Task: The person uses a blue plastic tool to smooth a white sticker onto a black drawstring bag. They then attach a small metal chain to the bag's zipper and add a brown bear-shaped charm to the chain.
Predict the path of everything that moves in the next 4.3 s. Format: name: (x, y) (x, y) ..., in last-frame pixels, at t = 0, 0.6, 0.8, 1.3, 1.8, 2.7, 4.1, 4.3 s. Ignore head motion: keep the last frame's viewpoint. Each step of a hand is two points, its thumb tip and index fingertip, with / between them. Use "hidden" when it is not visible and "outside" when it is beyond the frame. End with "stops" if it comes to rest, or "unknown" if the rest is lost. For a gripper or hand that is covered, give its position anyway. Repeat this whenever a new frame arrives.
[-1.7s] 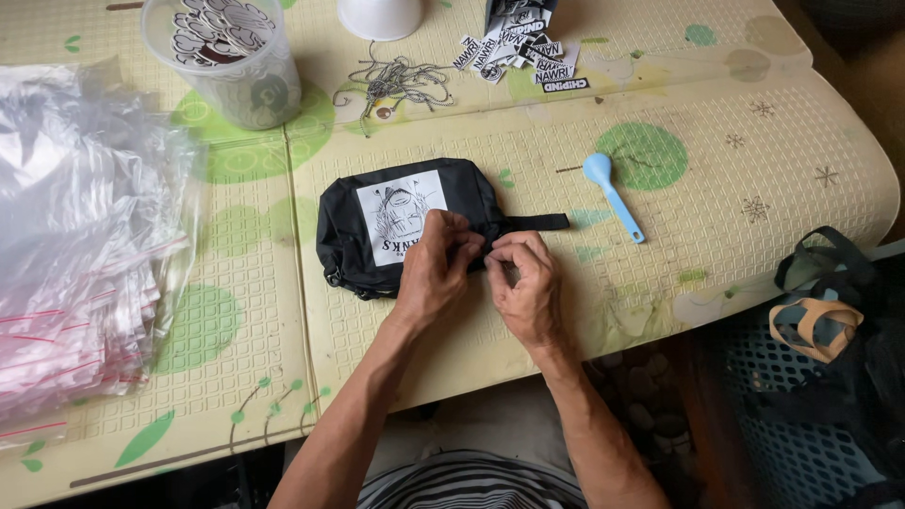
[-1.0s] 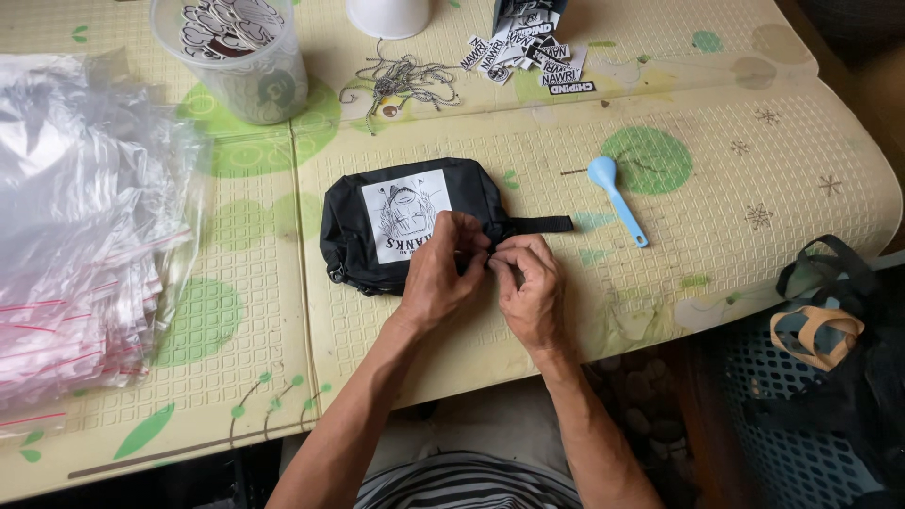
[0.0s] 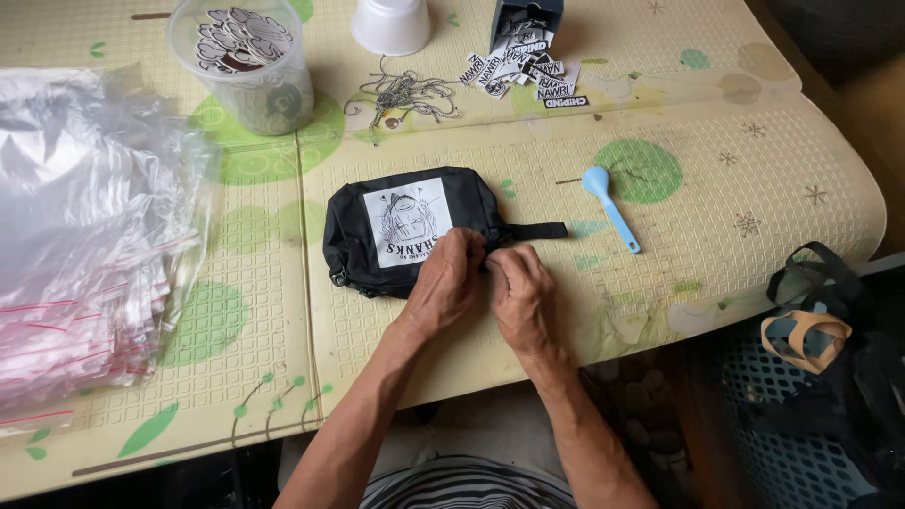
left hand: (473, 261)/(478, 248) (470, 258)/(471, 244) (469, 255)/(471, 242) (470, 251)/(469, 239) (472, 249)/(462, 238) (458, 237)/(451, 230) (398, 140)/(380, 144) (245, 23)/(219, 26)
right hand: (491, 260)/(488, 264) (493, 255)/(485, 252) (485, 256)/(482, 252) (482, 255)/(480, 255) (480, 256)/(481, 258) (476, 246)/(476, 253) stops

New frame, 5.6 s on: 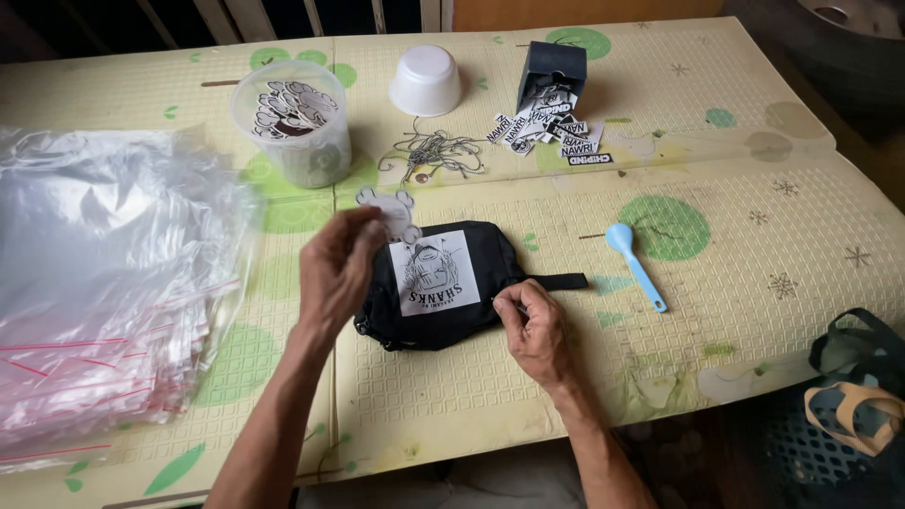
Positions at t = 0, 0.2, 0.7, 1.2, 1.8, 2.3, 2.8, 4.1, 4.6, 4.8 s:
black pouch with white sticker: (438, 283) (438, 281) (430, 271) (421, 275) stops
brown and white bear-shaped charm: (389, 216) (409, 258) (460, 302) (469, 295) (461, 288) (466, 293) (474, 294) (483, 313) (475, 303) (473, 299)
left hand: (375, 225)/(378, 210) (413, 264)/(415, 247) (456, 273)/(456, 288) (474, 307)/(465, 299) (459, 298)/(464, 290) (463, 308)/(466, 296) (460, 320)/(474, 306) (470, 291)/(477, 268) (481, 302)/(481, 298) (480, 312)/(484, 291)
right hand: (499, 298)/(500, 304) (498, 296)/(500, 303) (493, 295)/(490, 301) (487, 293)/(486, 299) (489, 290)/(490, 296) (488, 291)/(489, 294) (494, 291)/(488, 290) (484, 297)/(483, 294) stops

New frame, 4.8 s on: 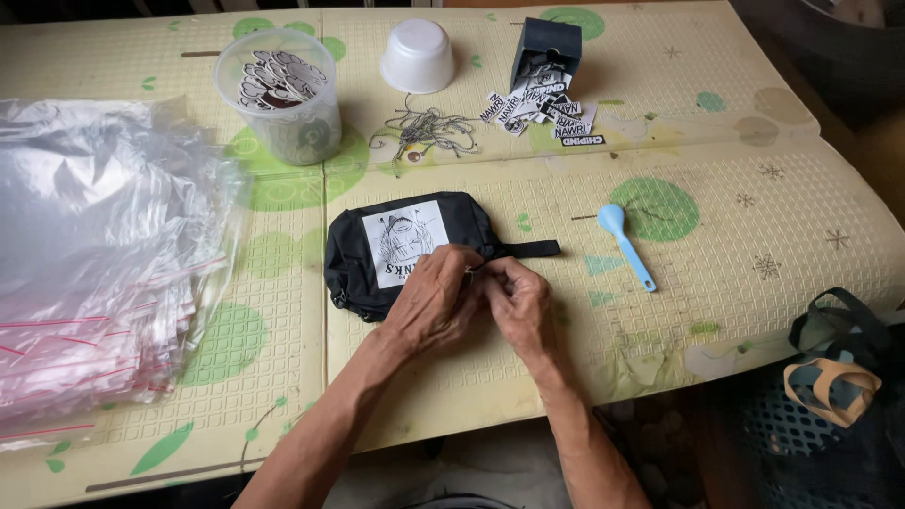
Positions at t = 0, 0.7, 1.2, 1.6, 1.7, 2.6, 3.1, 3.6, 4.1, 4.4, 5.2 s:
left hand: (475, 287)/(479, 266) (480, 293)/(476, 279) (473, 293)/(476, 282) (473, 291)/(479, 282) (469, 291)/(477, 283) (473, 283)/(477, 278) (473, 280)/(473, 275) (471, 277)/(471, 275) (469, 277)/(470, 276) (468, 281)/(468, 275) (464, 275)/(464, 281)
right hand: (484, 276)/(477, 274) (483, 276)/(479, 281) (482, 278)/(479, 283) (493, 281)/(492, 276) (492, 285)/(487, 283) (492, 268)/(485, 279) (508, 282)/(484, 291) (490, 283)/(483, 285) (481, 283)/(491, 273) stops

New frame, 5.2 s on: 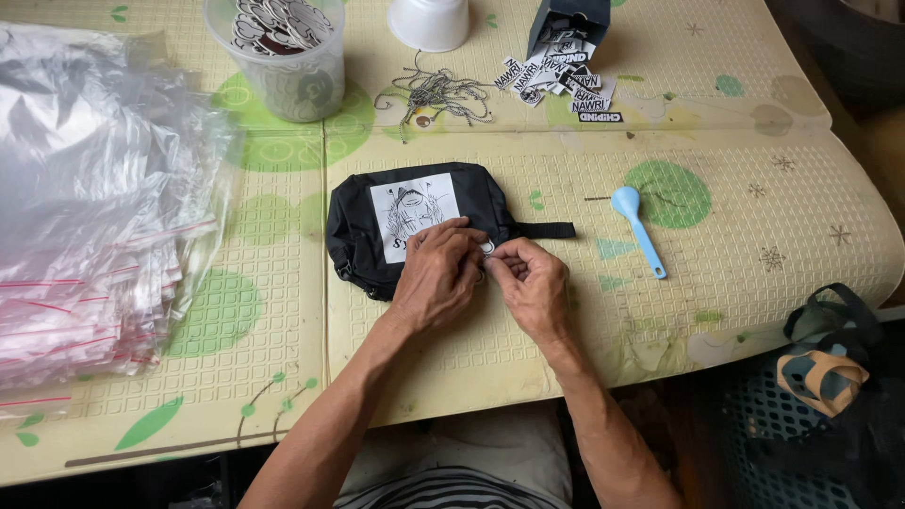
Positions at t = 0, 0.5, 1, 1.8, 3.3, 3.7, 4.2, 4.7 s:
small metal chain: (485, 257) (487, 259) (488, 260) (493, 266) (492, 257) (492, 258) (496, 271) (495, 275)
left hand: (477, 257)/(476, 263) (479, 260)/(483, 257) (481, 262)/(479, 256) (476, 254)/(477, 245) (496, 283)/(493, 256) (482, 279)/(490, 266) (484, 262)/(485, 261) (489, 263)/(485, 263)
right hand: (491, 261)/(488, 257) (490, 263)/(489, 260) (493, 267)/(490, 259) (504, 271)/(502, 264) (502, 254)/(491, 259) (506, 254)/(497, 257) (507, 273)/(509, 262) (505, 272)/(510, 261)

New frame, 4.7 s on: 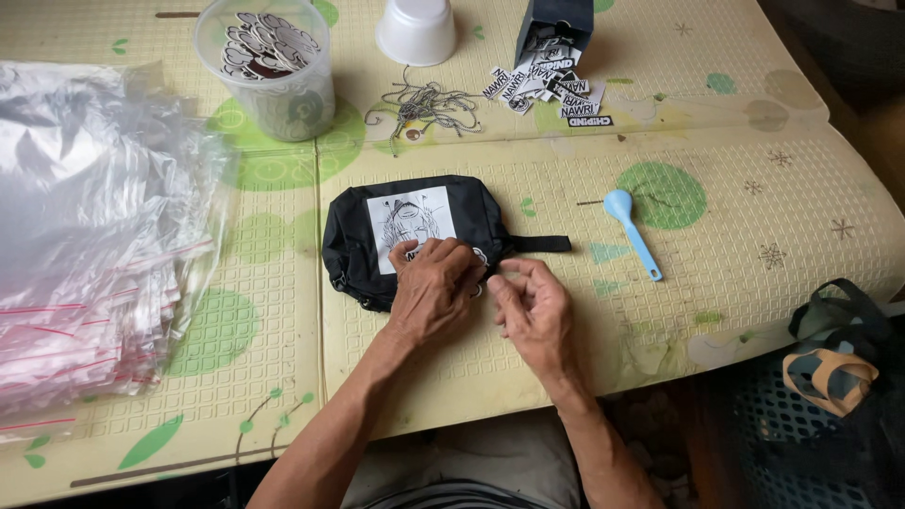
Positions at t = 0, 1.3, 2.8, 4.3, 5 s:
left hand: (480, 271)/(475, 271) (476, 274)/(476, 273) (481, 286)/(476, 280) (476, 286)/(475, 278) (461, 281)/(462, 265)
right hand: (494, 280)/(500, 269) (495, 297)/(492, 302) (494, 282)/(490, 289) (492, 279)/(482, 283) (493, 278)/(485, 283)

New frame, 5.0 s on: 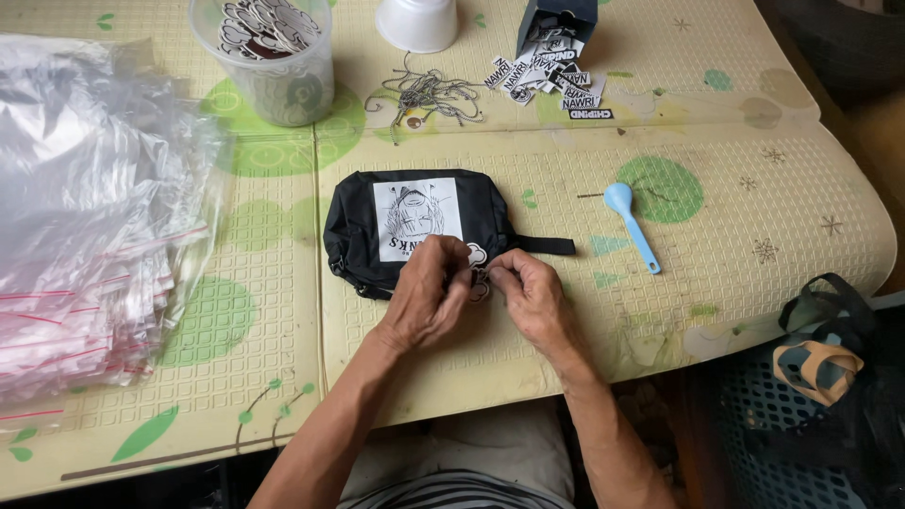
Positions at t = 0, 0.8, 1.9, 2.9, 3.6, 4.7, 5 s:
brown and white bear-shaped charm: (474, 270) (471, 269) (462, 273) (457, 245) (461, 250) (468, 254) (470, 266)
small black CHIPIND label: (590, 113) (590, 113) (590, 113) (590, 113) (590, 113) (557, 137) (467, 238)
left hand: (465, 271)/(467, 256) (453, 274)/(456, 267) (449, 269)/(460, 263) (434, 285)/(442, 243) (441, 284)/(448, 234) (430, 260)/(416, 222) (467, 251)/(469, 240)
right hand: (495, 269)/(487, 274) (502, 275)/(493, 275) (496, 278)/(496, 289) (465, 278)/(474, 251) (539, 162)/(535, 161) (565, 131)/(582, 128) (470, 237)/(489, 230)

